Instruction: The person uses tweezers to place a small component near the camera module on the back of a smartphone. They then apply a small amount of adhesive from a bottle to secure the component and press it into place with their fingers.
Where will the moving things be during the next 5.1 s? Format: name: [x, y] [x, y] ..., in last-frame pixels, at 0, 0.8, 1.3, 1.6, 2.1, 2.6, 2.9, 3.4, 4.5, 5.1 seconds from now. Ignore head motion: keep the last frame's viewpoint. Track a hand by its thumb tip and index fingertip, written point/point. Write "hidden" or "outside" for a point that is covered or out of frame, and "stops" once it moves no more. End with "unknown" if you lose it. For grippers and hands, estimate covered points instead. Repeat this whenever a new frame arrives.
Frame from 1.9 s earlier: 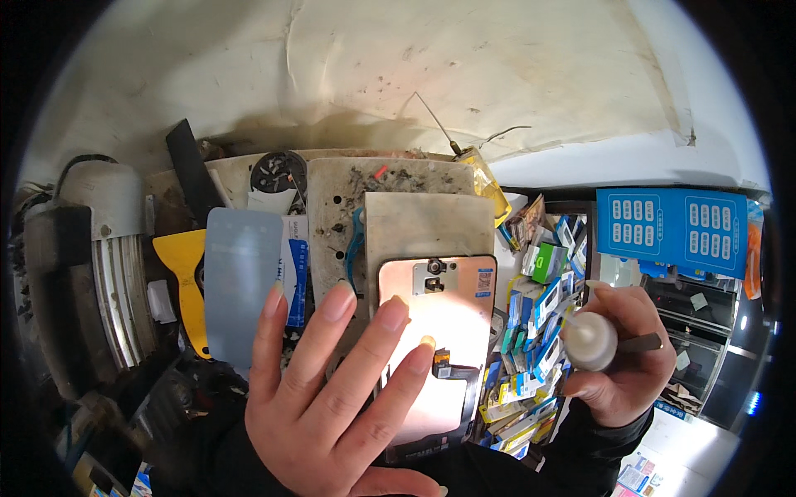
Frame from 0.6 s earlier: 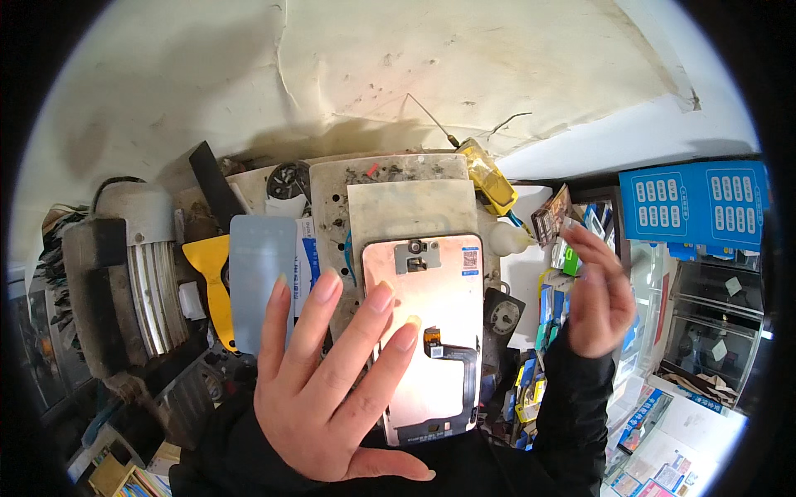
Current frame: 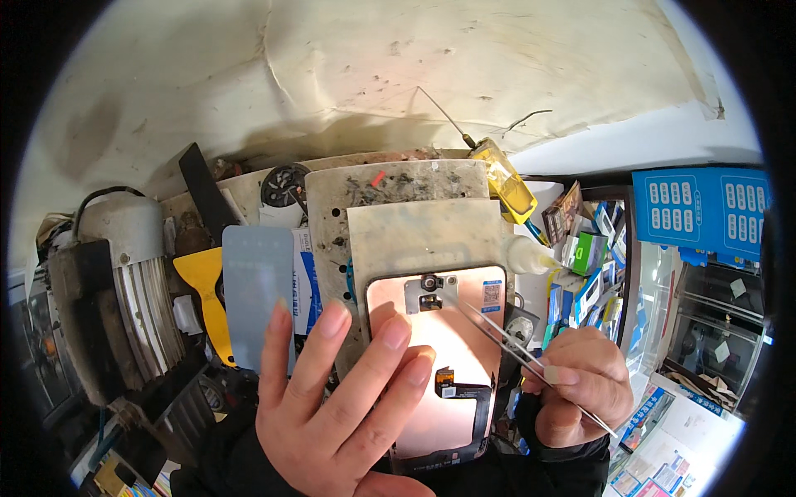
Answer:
metal tweezers: [529, 363] [524, 352] [524, 351] [524, 350] [526, 349] [525, 347] [526, 348] [525, 361] stops
right hand: [531, 425]/[545, 375] [517, 407]/[527, 362] [514, 410]/[527, 365] [516, 406]/[527, 361] [522, 403]/[527, 358] [522, 399]/[529, 356] [522, 399]/[529, 356] [522, 418]/[534, 369] stops

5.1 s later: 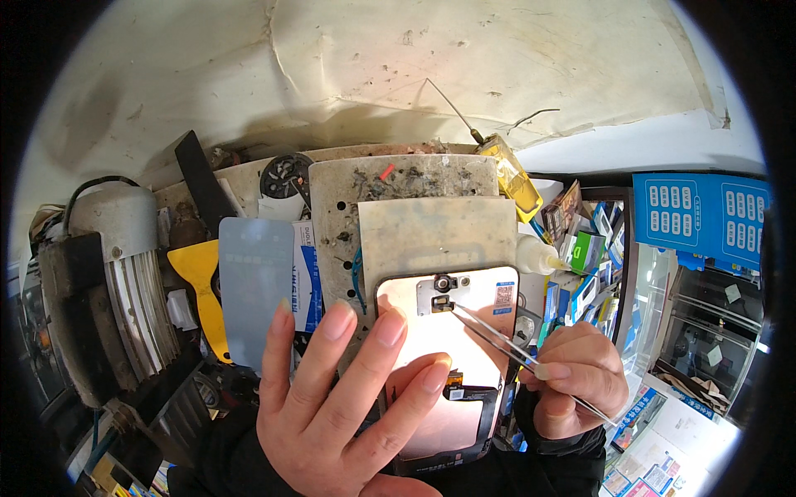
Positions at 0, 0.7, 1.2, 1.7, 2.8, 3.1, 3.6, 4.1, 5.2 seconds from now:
metal tweezers: [531, 364] [536, 368] [529, 370] [528, 369] [528, 370] [525, 370] [528, 368] [516, 387] [571, 408]
copper-backed phone screen: [446, 368] [446, 368] [446, 368] [446, 368] [446, 368] [446, 368] [446, 368] [446, 368] [396, 428]
left hand: outside/[443, 369] outside/[423, 374] outside/[418, 367] outside/[418, 367] outside/[418, 375] unknown
right hand: [522, 418]/[535, 370] [535, 419]/[544, 377] [514, 422]/[530, 383] [512, 419]/[525, 384] [511, 421]/[527, 382] [508, 418]/[523, 385] [510, 420]/[526, 382] [504, 431]/[517, 397] [602, 444]/[581, 405]

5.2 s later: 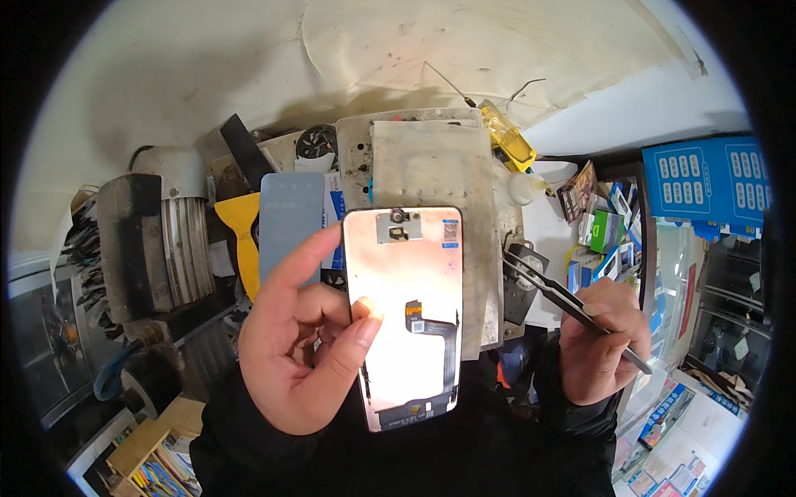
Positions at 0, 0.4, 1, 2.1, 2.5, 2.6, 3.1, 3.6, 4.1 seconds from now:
metal tweezers: [575, 309] [628, 380] [453, 420] [574, 403] [501, 416] [495, 390] [616, 319] [621, 311] [651, 305]
copper-backed phone screen: [404, 317] [282, 360] [304, 447] [304, 331] [361, 270] [372, 258] [425, 251] [430, 246] [430, 244]
small translucent plastic pick: hidden hidden hidden [534, 389] [550, 353] [553, 345] [566, 305] [563, 299] [590, 305]
left hand: [367, 325]/[327, 227] [212, 330]/[213, 256] [215, 421]/[265, 360] [181, 282]/[335, 233] [311, 248]/[340, 182] [317, 250]/[330, 176] [409, 280]/[366, 178] [396, 286]/[341, 177] [401, 355]/[381, 274]
right hand: [614, 344]/[586, 310] [654, 364]/[606, 363] [469, 371]/[446, 359] [550, 390]/[547, 385] [518, 372]/[515, 386] [510, 350]/[508, 360] [573, 304]/[575, 293] [567, 308]/[574, 300] [588, 309]/[600, 289]

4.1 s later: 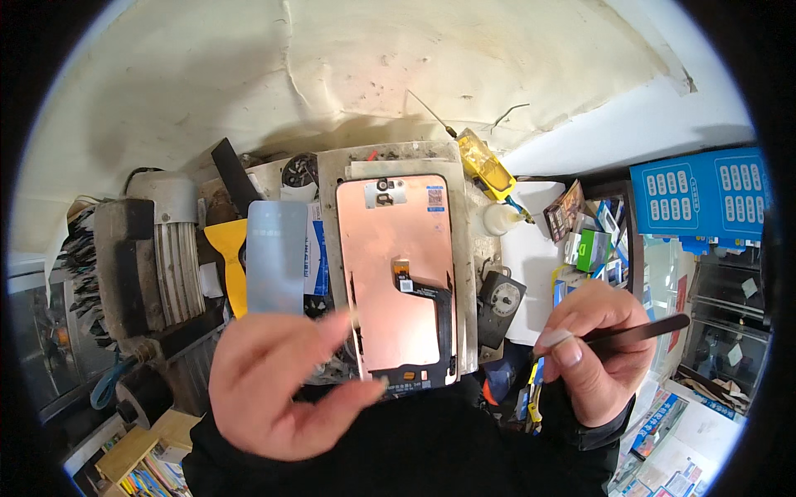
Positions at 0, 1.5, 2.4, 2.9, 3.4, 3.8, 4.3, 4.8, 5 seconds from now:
metal tweezers: [616, 338] [430, 316] [414, 310] [410, 296] [412, 295] [426, 305] [435, 304] [440, 299] [439, 298]
small translucent plastic pick: [553, 338] [407, 225] [403, 226] [398, 222] [394, 222] [402, 228] [418, 226] stops
left hand: [372, 380]/[349, 311] [401, 370]/[393, 280] [395, 372]/[397, 282] [397, 374]/[397, 289] [394, 379]/[391, 303] [411, 348]/[424, 237] [397, 380]/[397, 297] [396, 363]/[392, 271] [409, 337]/[380, 251]
right hand: [551, 343]/[564, 323] [432, 257]/[410, 221] [433, 257]/[402, 215] [423, 254]/[395, 214] [420, 255]/[395, 215] [428, 249]/[409, 224] [450, 257]/[414, 221] [457, 260]/[415, 216] [455, 261]/[416, 215]

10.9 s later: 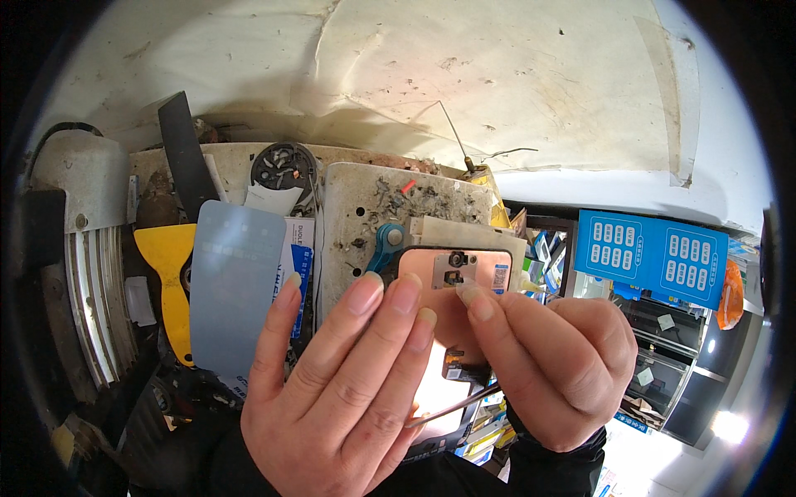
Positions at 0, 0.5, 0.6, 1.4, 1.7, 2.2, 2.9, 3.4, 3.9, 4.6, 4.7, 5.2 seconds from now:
metal tweezers: [488, 391] [488, 387] [488, 387] [533, 452] [534, 449] [431, 446] [541, 386] [526, 350] [516, 347] [490, 353] stops
small translucent plastic pick: [466, 292] [468, 289] [470, 288] [515, 344] [512, 397] hidden hidden hidden hidden hidden hidden hidden
right hand: [489, 328]/[482, 300] [490, 324]/[481, 296] [490, 324]/[482, 296] [521, 364]/[532, 358] [511, 396]/[531, 394] [429, 418]/[444, 405] [532, 427]/[549, 380] [535, 394]/[539, 357] [531, 393]/[534, 355] [509, 397]/[511, 369] [508, 398]/[510, 368] [500, 395]/[511, 366]

